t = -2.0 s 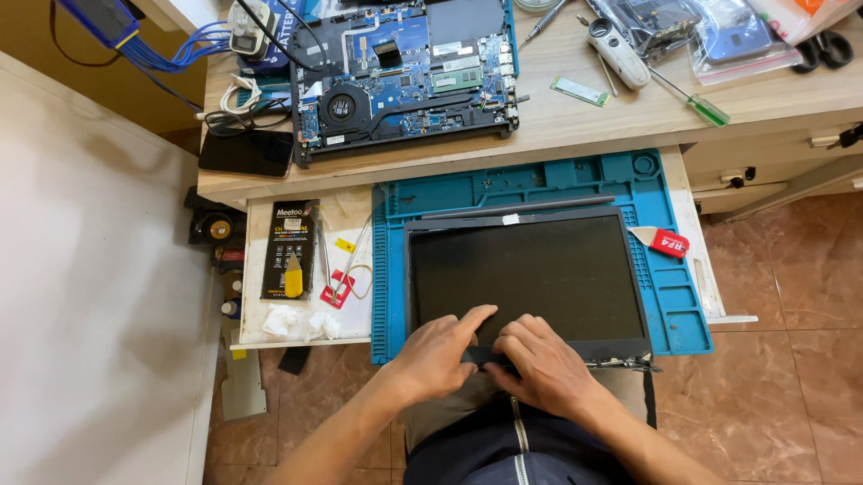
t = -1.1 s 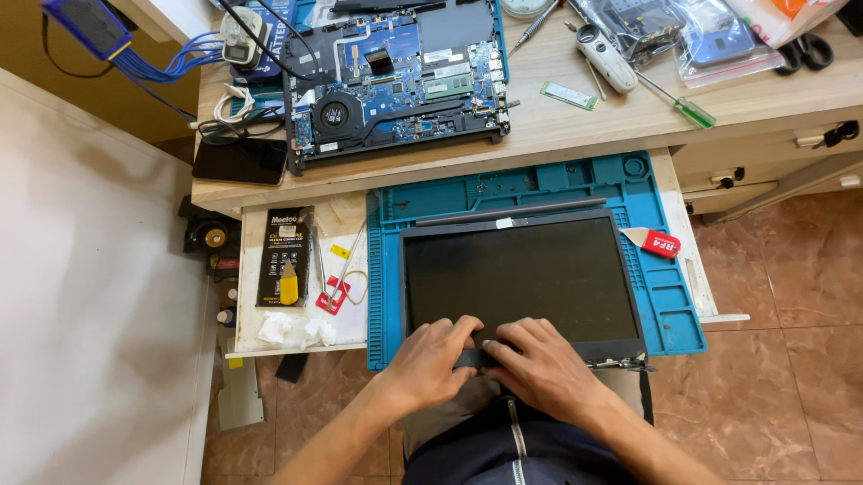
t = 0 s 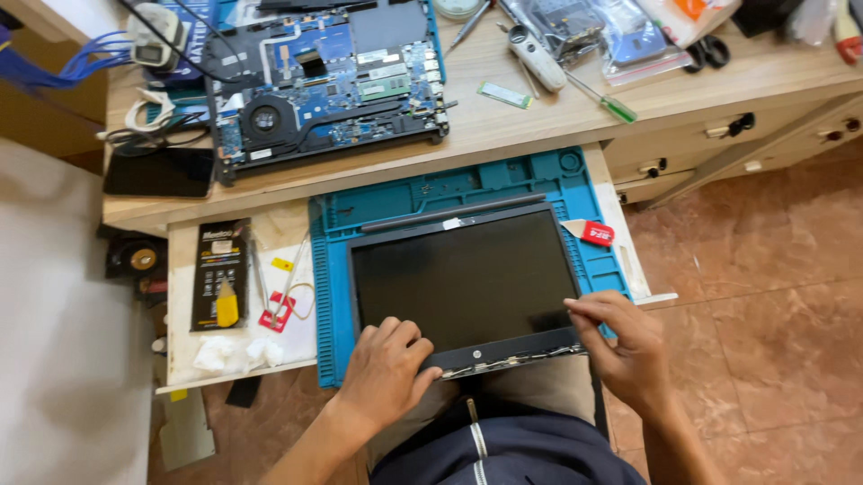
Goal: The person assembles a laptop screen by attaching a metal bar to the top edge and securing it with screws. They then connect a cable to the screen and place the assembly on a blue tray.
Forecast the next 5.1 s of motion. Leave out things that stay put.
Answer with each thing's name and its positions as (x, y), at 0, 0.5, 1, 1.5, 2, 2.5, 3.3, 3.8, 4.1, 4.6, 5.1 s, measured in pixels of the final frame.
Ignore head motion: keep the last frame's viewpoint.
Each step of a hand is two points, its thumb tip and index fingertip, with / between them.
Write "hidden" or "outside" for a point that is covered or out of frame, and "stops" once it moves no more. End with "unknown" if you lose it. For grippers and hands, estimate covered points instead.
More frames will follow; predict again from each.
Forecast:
left hand: (439, 370)/(422, 358) (565, 361)/(565, 324) (568, 362)/(578, 330) (564, 369)/(572, 341) (557, 365)/(564, 343) (561, 365)/(582, 336) (565, 366)/(572, 339) (564, 366)/(566, 343) (562, 369)/(565, 343) (561, 365)/(562, 339) (567, 359)/(560, 353)
right hand: (576, 314)/(568, 304) (581, 299)/(596, 311) (585, 304)/(595, 315) (575, 285)/(582, 283) (579, 289)/(585, 288) (591, 338)/(587, 301) (588, 341)/(586, 288) (588, 342)/(592, 273) (587, 340)/(597, 271) (590, 341)/(592, 288) (586, 337)/(586, 312)

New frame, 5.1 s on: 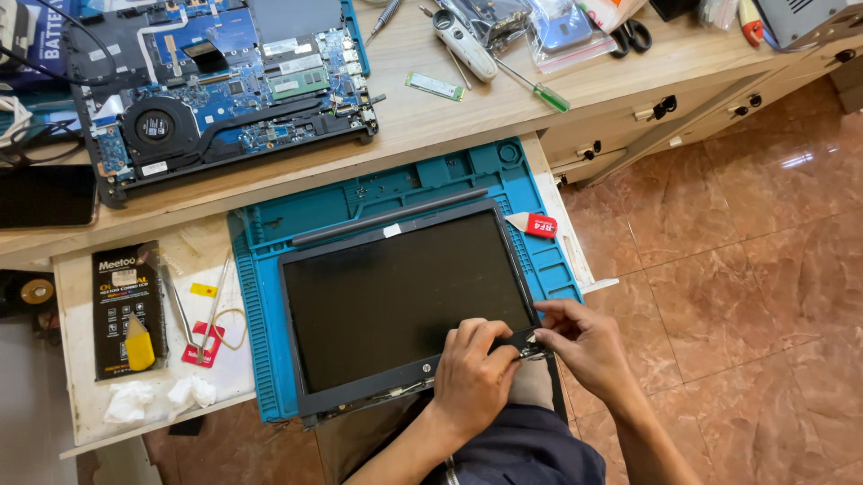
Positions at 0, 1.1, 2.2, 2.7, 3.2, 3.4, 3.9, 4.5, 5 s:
left hand: (519, 360)/(511, 356) (514, 363)/(499, 357) (519, 362)/(510, 356) (518, 359)/(511, 356) (520, 358)/(510, 356) (519, 361)/(508, 359) (511, 357)/(508, 362) (514, 358)/(508, 363) (544, 372)/(543, 335)
right hand: (535, 334)/(534, 308) (528, 341)/(531, 347) (528, 340)/(510, 316) (528, 346)/(507, 313) (525, 312)/(538, 313) (531, 308)/(544, 316) (533, 306)/(548, 312) (539, 335)/(543, 319) (539, 328)/(538, 309)

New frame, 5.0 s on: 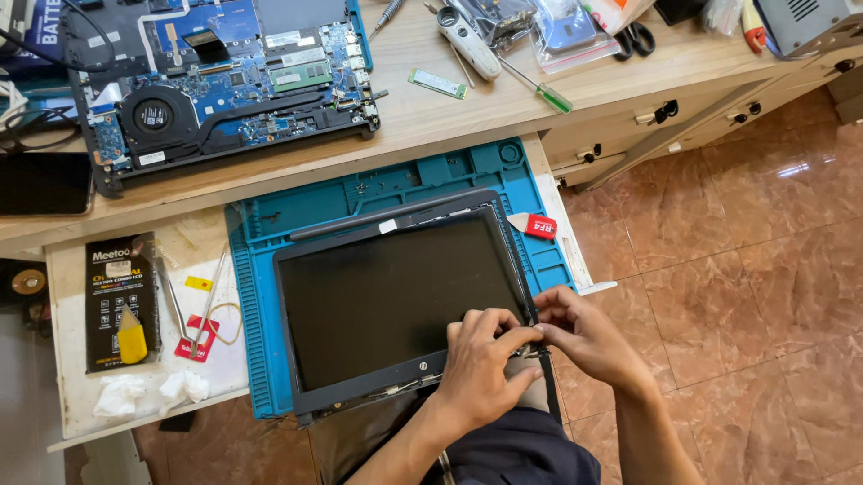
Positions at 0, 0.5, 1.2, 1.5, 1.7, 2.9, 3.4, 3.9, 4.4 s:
left hand: (540, 373)/(540, 336) (519, 360)/(517, 364) (505, 341)/(507, 335) (506, 333)/(502, 341) (506, 333)/(503, 342) (524, 342)/(499, 333) (511, 352)/(489, 352) (516, 355)/(493, 340) (393, 373)/(365, 340)

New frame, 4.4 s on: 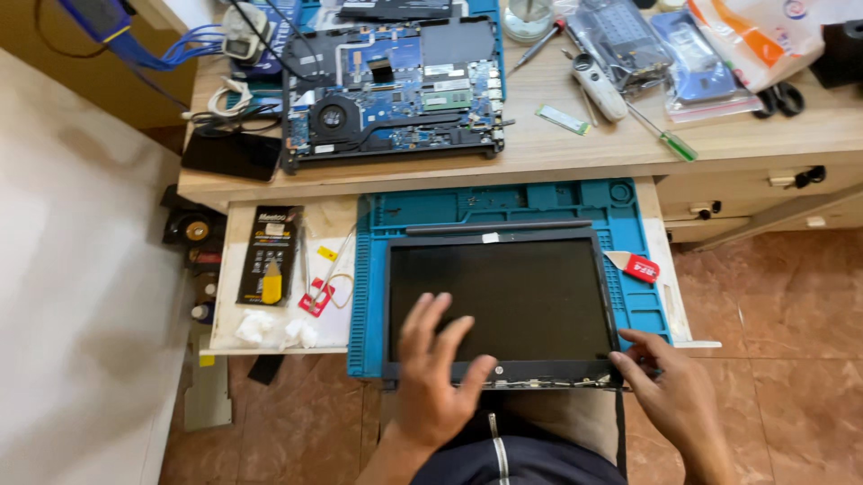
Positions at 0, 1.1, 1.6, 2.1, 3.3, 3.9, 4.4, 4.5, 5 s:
black laptop screen with bezel: (496, 309) (503, 308) (504, 309) (504, 306) (499, 307) (512, 256) (505, 209) (508, 206) (515, 209)
thin metal pry tool: hidden (345, 241) (349, 240) (314, 245) (613, 305) (662, 271) (632, 209) (637, 204) (649, 208)
left hand: (489, 357)/(471, 322) (335, 266)/(335, 252) (339, 266)/(327, 244) (313, 254)/(324, 248) (409, 302)/(385, 286) (393, 276)/(381, 249) (393, 227)/(379, 208) (391, 220)/(376, 206) (407, 263)/(394, 266)
right hand: (617, 356)/(621, 334) (616, 335)/(626, 312) (613, 332)/(622, 316) (649, 323)/(651, 297) (606, 311)/(611, 294) (639, 273)/(645, 267) (613, 226)/(626, 217) (620, 223)/(631, 214) (621, 226)/(633, 218)

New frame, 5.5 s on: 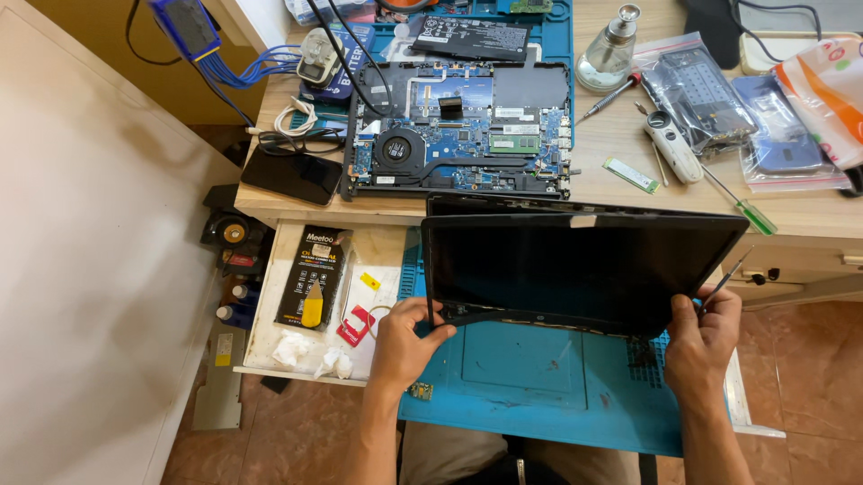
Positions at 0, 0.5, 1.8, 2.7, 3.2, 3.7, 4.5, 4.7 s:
black laptop screen with bezel: (570, 268) (576, 271) (581, 284) (539, 293) (552, 292) (550, 296) (586, 291) (587, 295)
thin metal pry tool: (724, 280) (725, 293) (725, 310) (725, 307) (707, 341) (691, 355) (791, 435) (750, 441)
left hand: (453, 330)/(443, 328) (452, 335)/(440, 338) (449, 337)/(440, 340) (649, 285)/(675, 269) (645, 275)/(664, 250) (652, 277)/(664, 260) stops
right hand: (682, 297)/(697, 295) (684, 304)/(700, 303) (688, 320)/(704, 320) (687, 321)/(695, 318) (674, 348)/(677, 358) (662, 365)/(669, 361) (777, 423)/(762, 391) (716, 404)/(702, 381)

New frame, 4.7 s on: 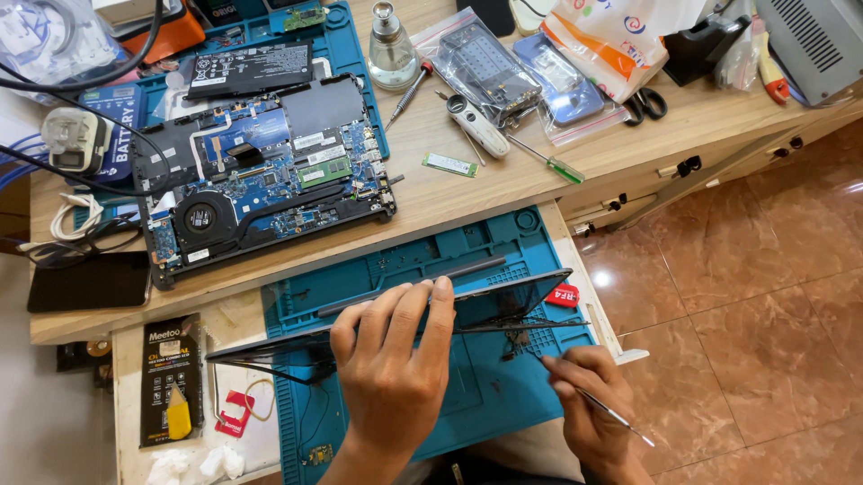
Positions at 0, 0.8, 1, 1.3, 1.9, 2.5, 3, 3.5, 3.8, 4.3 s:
thin metal pry tool: (595, 400) (549, 351) (543, 355) (543, 349) (540, 346) (527, 344) (532, 334) stops
right hand: (561, 375)/(547, 356) (521, 340)/(520, 333) (519, 344)/(511, 338) (516, 338)/(510, 332) (509, 336)/(496, 333) (503, 335)/(496, 331) (505, 330)/(495, 319) (500, 331)/(495, 319) stops

